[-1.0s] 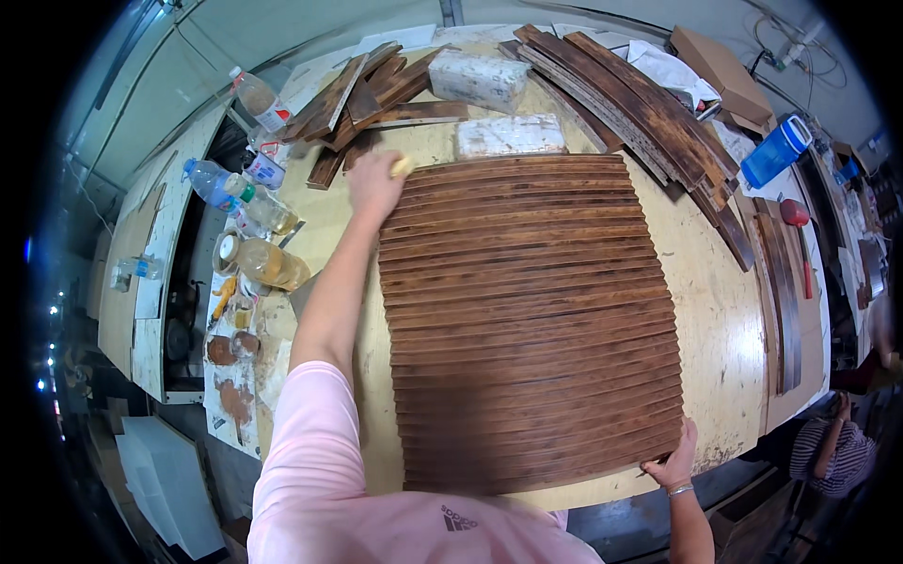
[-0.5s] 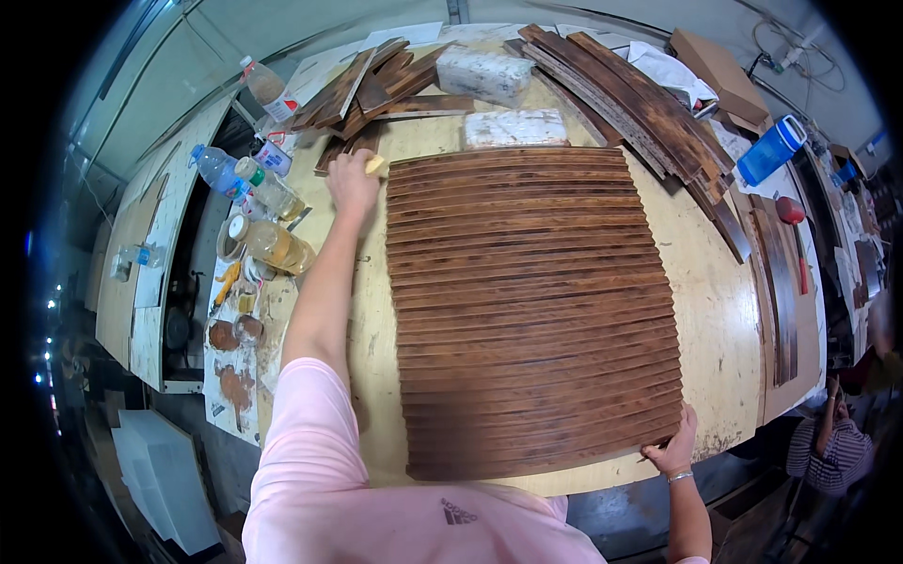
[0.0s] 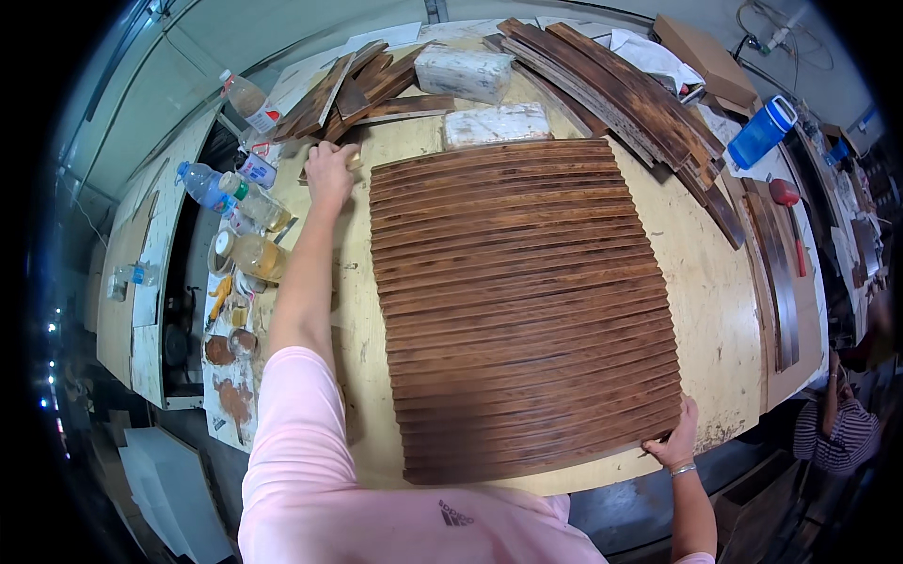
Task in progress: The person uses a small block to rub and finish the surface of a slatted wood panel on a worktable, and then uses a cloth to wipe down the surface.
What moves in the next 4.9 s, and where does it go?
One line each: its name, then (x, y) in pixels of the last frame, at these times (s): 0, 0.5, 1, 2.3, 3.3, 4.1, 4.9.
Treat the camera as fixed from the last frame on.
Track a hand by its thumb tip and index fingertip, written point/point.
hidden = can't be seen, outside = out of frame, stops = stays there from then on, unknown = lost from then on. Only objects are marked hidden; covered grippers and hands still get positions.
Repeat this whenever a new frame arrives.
small yellow block: (353, 161) (474, 180) (326, 240) (392, 215) (410, 224) (449, 226) (394, 259)
left hand: (351, 166)/(362, 150) (460, 186)/(476, 171) (325, 241)/(336, 223) (367, 218)/(384, 199) (399, 224)/(411, 207) (428, 221)/(446, 213) (375, 253)/(389, 240)

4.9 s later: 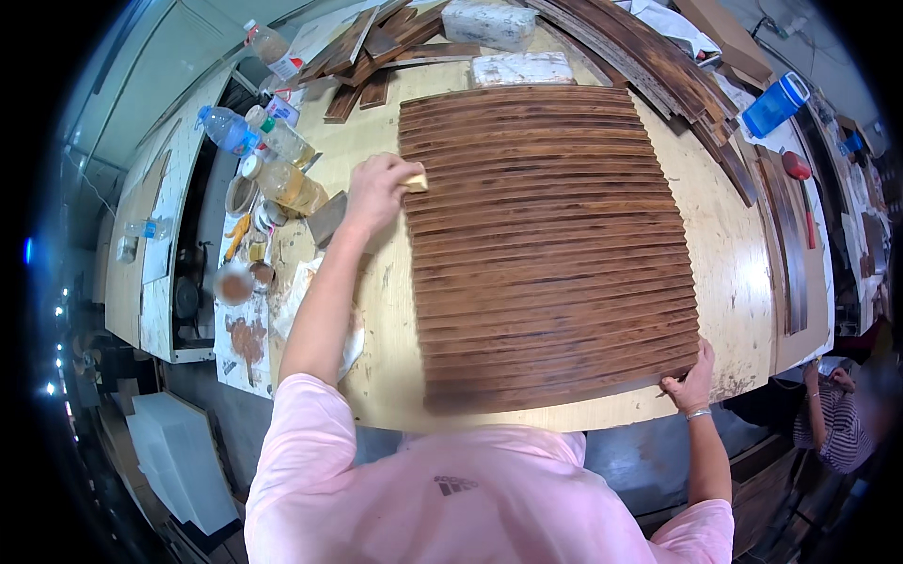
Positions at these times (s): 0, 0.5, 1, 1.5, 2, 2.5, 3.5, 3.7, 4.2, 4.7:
small yellow block: (415, 182) (423, 206) (569, 203) (671, 200) (417, 204) (374, 267) (259, 354) stops
stained white cloth: (301, 303) (301, 303) (301, 303) (301, 303) (301, 303) (301, 303) (301, 303) (327, 303) (484, 324) (611, 322)
left hand: (394, 184)/(409, 171) (407, 210)/(420, 196) (552, 202)/(570, 195) (653, 189)/(669, 188) (384, 208)/(399, 194) (375, 282)/(360, 267) (308, 337)/(289, 323) (325, 325)/(308, 310) (505, 349)/(499, 297) (640, 350)/(661, 317)
right hand: (655, 379)/(690, 333) (656, 379)/(694, 333) (652, 380)/(689, 334) (648, 382)/(688, 333) (653, 380)/(689, 334) (676, 381)/(698, 344) (684, 381)/(707, 342) (677, 378)/(701, 337) (662, 381)/(703, 330) (650, 375)/(687, 323)

